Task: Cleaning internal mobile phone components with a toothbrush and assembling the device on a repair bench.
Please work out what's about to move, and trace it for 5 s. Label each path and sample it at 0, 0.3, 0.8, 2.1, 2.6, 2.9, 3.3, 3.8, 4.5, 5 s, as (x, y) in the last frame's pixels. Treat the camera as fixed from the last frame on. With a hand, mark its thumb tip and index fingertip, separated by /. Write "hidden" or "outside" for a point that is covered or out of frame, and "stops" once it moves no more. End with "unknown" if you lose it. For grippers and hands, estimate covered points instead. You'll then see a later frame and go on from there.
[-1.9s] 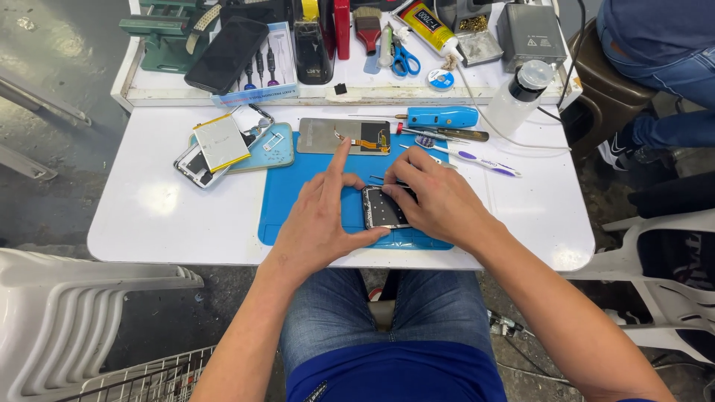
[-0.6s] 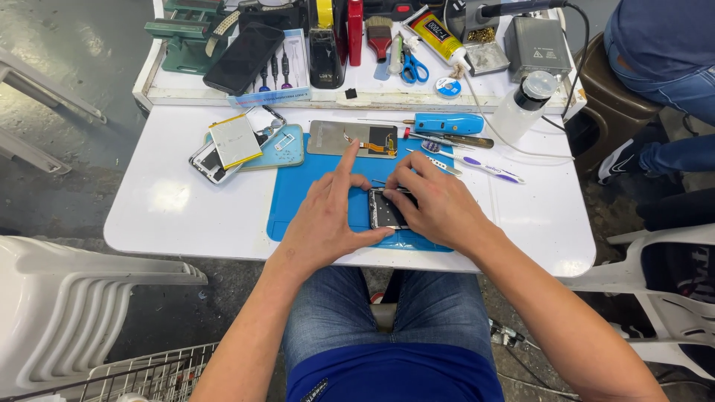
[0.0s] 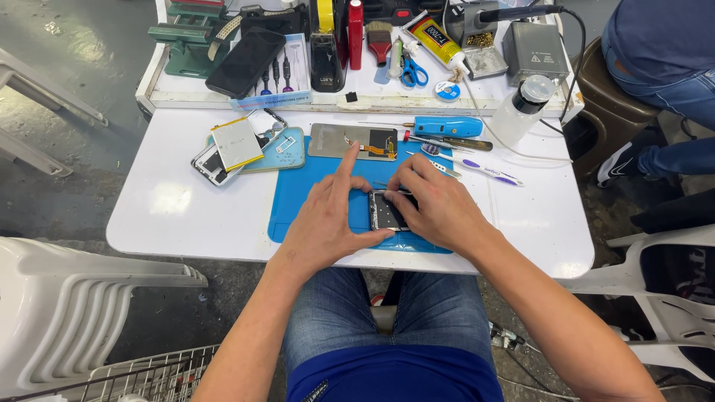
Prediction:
phone mid-frame with black dotted panel: (400, 210) (401, 210) (402, 210) (423, 214) (335, 255) (227, 377) (241, 372) (237, 368) (277, 337) (363, 267)
metal tweezers: (397, 189) (398, 188) (400, 195) (487, 195) stops
white and purple toothbrush: (473, 165) (473, 165) (473, 165) (480, 165) (470, 162) (350, 351) (294, 290) (300, 286) (493, 206) (506, 172)
left hand: (389, 237)/(357, 146) (389, 237)/(357, 146) (389, 236)/(356, 146) (370, 256)/(364, 213) (305, 267)/(270, 188) (189, 342)/(219, 298) (210, 340)/(234, 309) (203, 335)/(229, 303) (236, 290)/(273, 256) (344, 211)/(375, 199)
right hand: (397, 195)/(396, 193) (398, 193)/(397, 191) (398, 199)/(396, 197) (494, 171)/(497, 158) (492, 178)/(481, 166) (353, 351)/(350, 354) (292, 291)/(296, 295) (297, 288)/(303, 290) (496, 209)/(494, 208) (504, 180)/(508, 175)

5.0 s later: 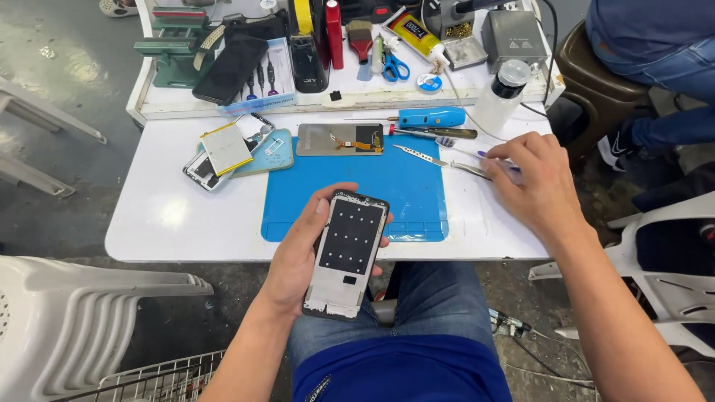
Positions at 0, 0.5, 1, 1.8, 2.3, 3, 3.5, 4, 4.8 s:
phone mid-frame with black dotted panel: (346, 254) (359, 221) (368, 200) (359, 206) (370, 198) (368, 201) (366, 206) (360, 207) (359, 208)
metal tweezers: (478, 172) (477, 169) (444, 198) (457, 178) stops
white and purple toothbrush: (487, 156) (486, 153) (486, 153) (473, 183) (469, 194) (474, 184) (476, 194) (478, 195) (460, 204)
left hand: (325, 201)/(357, 190) (371, 185)/(380, 171) (386, 215)/(369, 169) (381, 228)/(371, 178) (396, 227)/(397, 177) (394, 227)/(396, 176) (404, 218)/(406, 183) (405, 216)/(411, 187) (406, 215)/(402, 184)
right hand: (486, 165)/(490, 159) (482, 169)/(479, 169) (435, 200)/(432, 191) (467, 178)/(463, 177) (449, 196)/(459, 197) (455, 183)/(467, 189) (459, 188)/(466, 195) (457, 189)/(468, 195) (446, 202)/(458, 206)

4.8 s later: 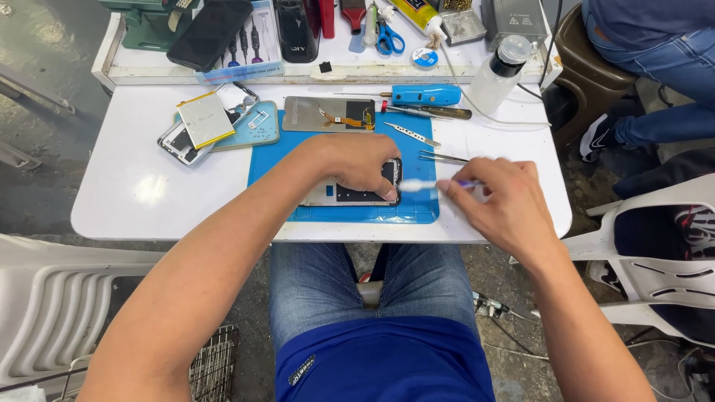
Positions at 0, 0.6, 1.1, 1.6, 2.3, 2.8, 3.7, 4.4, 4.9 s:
phone mid-frame with black dotted panel: (350, 188) (349, 189) (349, 188) (350, 188) (351, 189) (351, 191) (349, 190) (356, 181) (385, 201)
metal tweezers: (451, 159) (451, 159) (451, 159) (449, 161) (438, 181) (432, 180) (431, 186) (449, 177) (440, 155)
white and purple toothbrush: (460, 184) (459, 194) (468, 169) (476, 147) stops
left hand: (398, 196)/(395, 164) (398, 195)/(396, 162) (396, 197)/(393, 167) (395, 196)/(394, 168) (396, 193)/(393, 170) (396, 191)/(392, 170) (396, 190)/(394, 170) (394, 164)/(393, 156) (387, 161)/(387, 151)
right hand: (442, 183)/(453, 188) (441, 194)/(453, 200) (453, 170)/(462, 166) (449, 163)/(448, 157) (433, 183)/(435, 175) (429, 180)/(427, 177) (429, 187)/(428, 187) (444, 186)/(447, 175) (433, 160)/(432, 153)

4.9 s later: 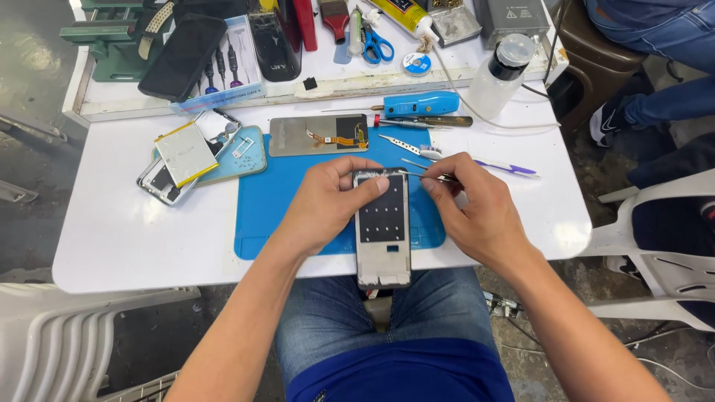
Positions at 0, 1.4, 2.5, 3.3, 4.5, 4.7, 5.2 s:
metal tweezers: (438, 175) (416, 150) (413, 149) (417, 152) stops
left hand: (380, 186)/(380, 173) (383, 184)/(383, 183) (382, 183)/(384, 182) (380, 196)/(382, 188) stops
right hand: (430, 182)/(429, 175) (422, 172)/(417, 164) (421, 171)/(417, 164) (426, 174)/(419, 169) (421, 176)/(414, 171) (420, 175)/(411, 171) (426, 176)/(418, 172)

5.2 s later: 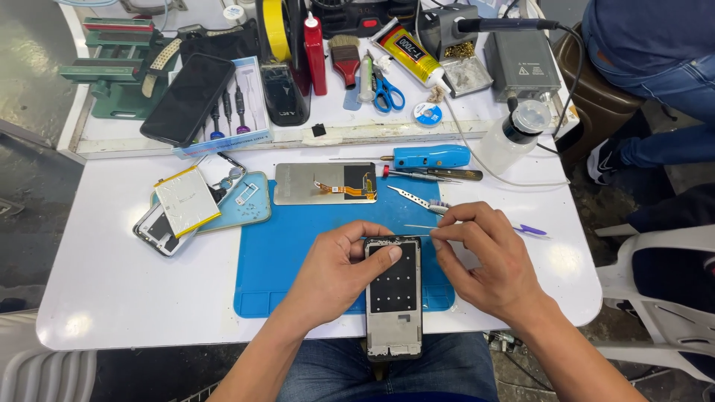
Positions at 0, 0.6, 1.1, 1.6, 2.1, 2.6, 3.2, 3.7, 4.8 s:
phone mid-frame with black dotted panel: (393, 297) (394, 296) (393, 296) (370, 284) (346, 267) stops
metal tweezers: (436, 230) (432, 230) (432, 230) (486, 247) (476, 254) stops
white and purple toothbrush: (511, 228) (511, 228) (511, 228) (511, 228) (530, 273) (512, 255) (466, 277) (465, 287) (502, 213)
left hand: (390, 256)/(390, 245) (388, 254)/(389, 244) (388, 254)/(389, 244) (393, 236)/(399, 224) (387, 255)/(393, 245) (388, 255)/(398, 238) stops
right hand: (440, 238)/(432, 236) (439, 238)/(429, 235) (439, 237)/(431, 235) (477, 243)/(467, 235) (498, 253)/(495, 243) (489, 238)/(496, 230) (460, 264)/(459, 266) (460, 279)/(458, 287) (494, 212)/(495, 205)

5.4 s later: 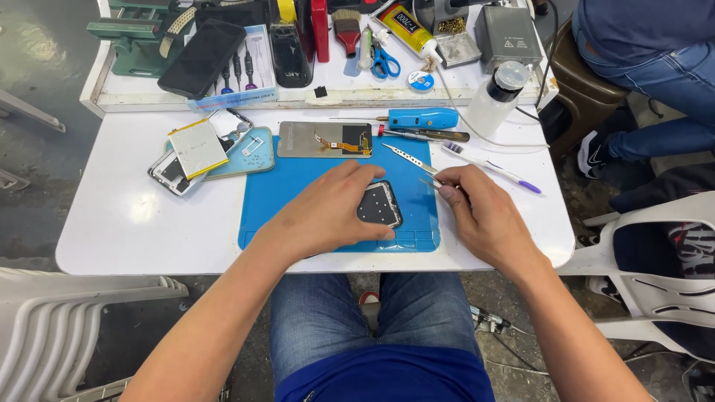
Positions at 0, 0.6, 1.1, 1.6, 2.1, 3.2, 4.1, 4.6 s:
phone mid-frame with black dotted panel: (364, 208) (354, 221) stops
metal tweezers: (446, 188) (419, 190) (409, 190) (414, 194) (416, 203) (414, 208) (409, 195) (419, 200)
left hand: (386, 233)/(379, 174) (379, 238)/(364, 198) stops
right hand: (442, 185)/(435, 178) (412, 196)/(412, 186) (408, 194)/(404, 189) (411, 198)/(405, 193) (412, 209)/(408, 205) (412, 209)/(413, 208) (405, 200)/(404, 197) (411, 201)/(407, 196)

